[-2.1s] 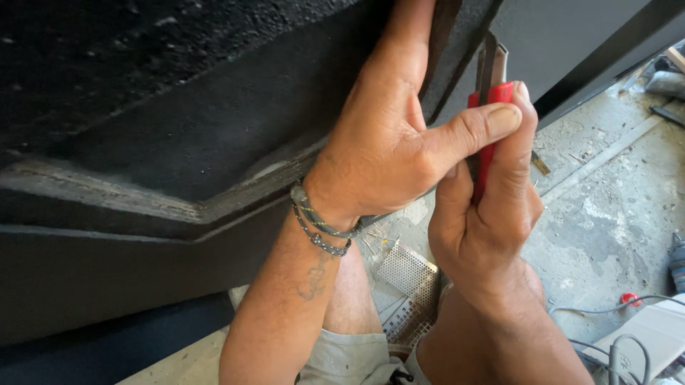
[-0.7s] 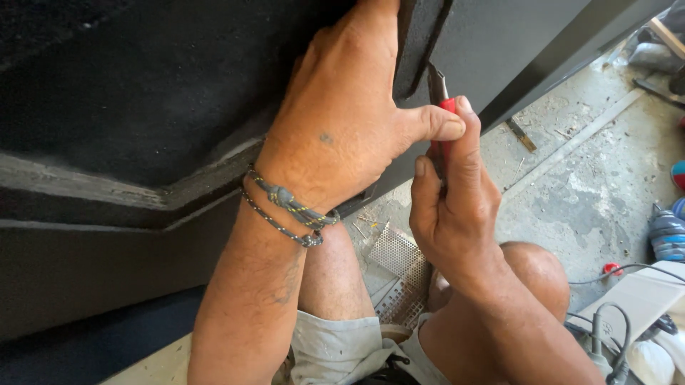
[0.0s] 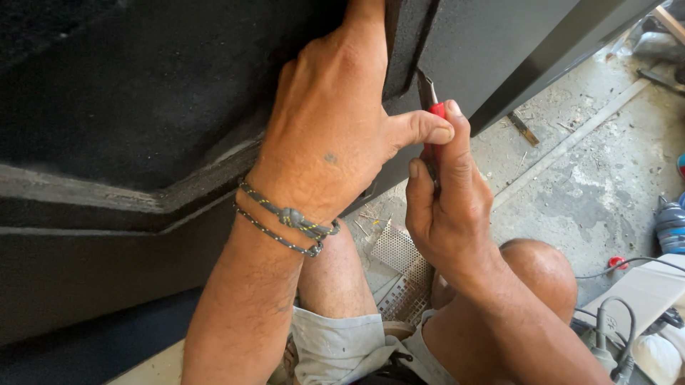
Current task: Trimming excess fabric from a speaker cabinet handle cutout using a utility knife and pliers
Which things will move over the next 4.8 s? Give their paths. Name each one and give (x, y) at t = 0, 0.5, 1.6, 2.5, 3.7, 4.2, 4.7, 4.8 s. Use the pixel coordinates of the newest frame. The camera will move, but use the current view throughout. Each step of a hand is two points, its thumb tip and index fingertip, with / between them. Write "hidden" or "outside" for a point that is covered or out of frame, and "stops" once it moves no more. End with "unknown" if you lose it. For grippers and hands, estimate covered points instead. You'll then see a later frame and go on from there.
red utility knife: (435, 122) (434, 128) (432, 143) (429, 146) (481, 118) (488, 31) outside outside
left hand: (441, 124)/outside (439, 132)/outside (443, 130)/outside (433, 126)/(398, 14) (504, 124)/outside (485, 4)/outside (538, 17)/outside (543, 18)/outside
right hand: (426, 163)/(455, 109) (425, 168)/(453, 116) (413, 186)/(449, 126) (393, 179)/(438, 127) (441, 151)/(492, 89) (452, 59)/outside (551, 25)/outside (568, 17)/outside

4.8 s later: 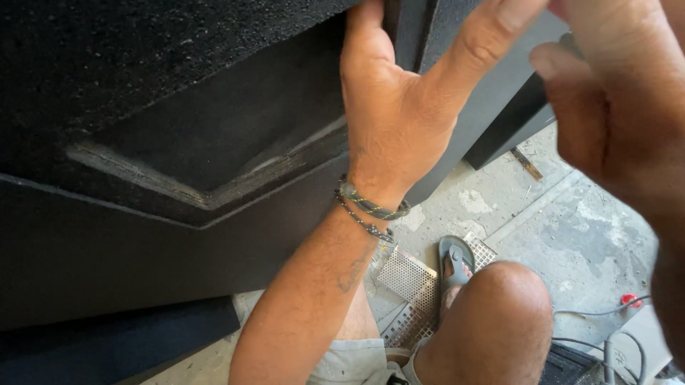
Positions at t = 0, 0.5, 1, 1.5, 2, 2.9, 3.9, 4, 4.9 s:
red utility knife: (559, 13) (522, 32) (487, 51) (463, 59) (448, 58) (445, 87) (457, 113) (456, 115) (454, 123)
left hand: (508, 28)/outside (486, 9)/outside (465, 12)/outside (454, 26)/(431, 2) (448, 45)/(430, 11) (458, 76)/outside (464, 105)/outside (465, 108)/(414, 8) (470, 122)/(411, 26)
right hand: (552, 33)/outside (539, 21)/outside (483, 56)/outside (458, 89)/outside (448, 103)/(481, 17) (436, 124)/(472, 58) (441, 142)/(474, 89) (440, 144)/(474, 91) (441, 159)/(474, 99)

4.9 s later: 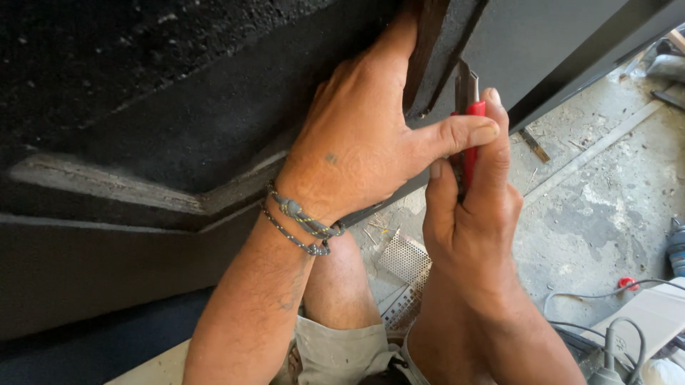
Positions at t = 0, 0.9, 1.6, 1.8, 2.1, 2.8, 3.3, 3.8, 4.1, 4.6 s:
red utility knife: (470, 126) (478, 130) (462, 119) (453, 121) (445, 139) (443, 153) (444, 161) (440, 166) (453, 168) (451, 163)
left hand: (492, 128)/(434, 13) (503, 123)/(443, 49) (476, 110)/(415, 34) (469, 116)/(410, 30) (459, 130)/(402, 23) (443, 153)/(404, 21) (450, 158)/(409, 24) (447, 161)/(419, 21) (463, 167)/(423, 33) (458, 164)/(425, 34)
right hand: (449, 162)/(493, 102) (454, 166)/(489, 106) (450, 162)/(484, 96) (440, 164)/(472, 102) (434, 180)/(462, 122) (430, 185)/(459, 130) (420, 197)/(451, 135) (417, 201)/(435, 141) (424, 202)/(455, 146) (433, 192)/(464, 138)

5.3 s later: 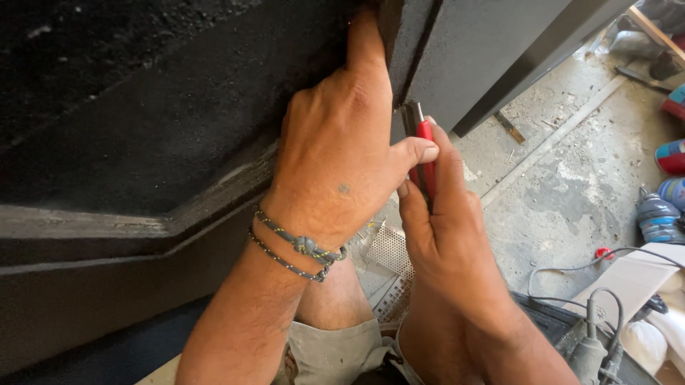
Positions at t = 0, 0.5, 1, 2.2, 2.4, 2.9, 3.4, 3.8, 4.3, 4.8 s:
red utility knife: (422, 148) (419, 150) (462, 144) (474, 38) (477, 46) (467, 60) (461, 76) (460, 88) (447, 103) (433, 130)
left hand: (426, 145)/(367, 20) (424, 145)/(377, 13) (503, 171)/(457, 37) (474, 72)/(472, 19) (483, 76)/(482, 26) (481, 86)/(490, 21) (472, 107)/(485, 9) (464, 118)/(483, 11) (449, 129)/(468, 14) (434, 146)/outside
right hand: (406, 187)/(426, 123) (401, 186)/(404, 131) (428, 187)/(475, 121) (413, 90)/(519, 29) (413, 101)/(520, 35) (402, 116)/(499, 56) (407, 135)/(484, 72) (409, 138)/(484, 81) (403, 145)/(469, 91) (392, 166)/(447, 117)

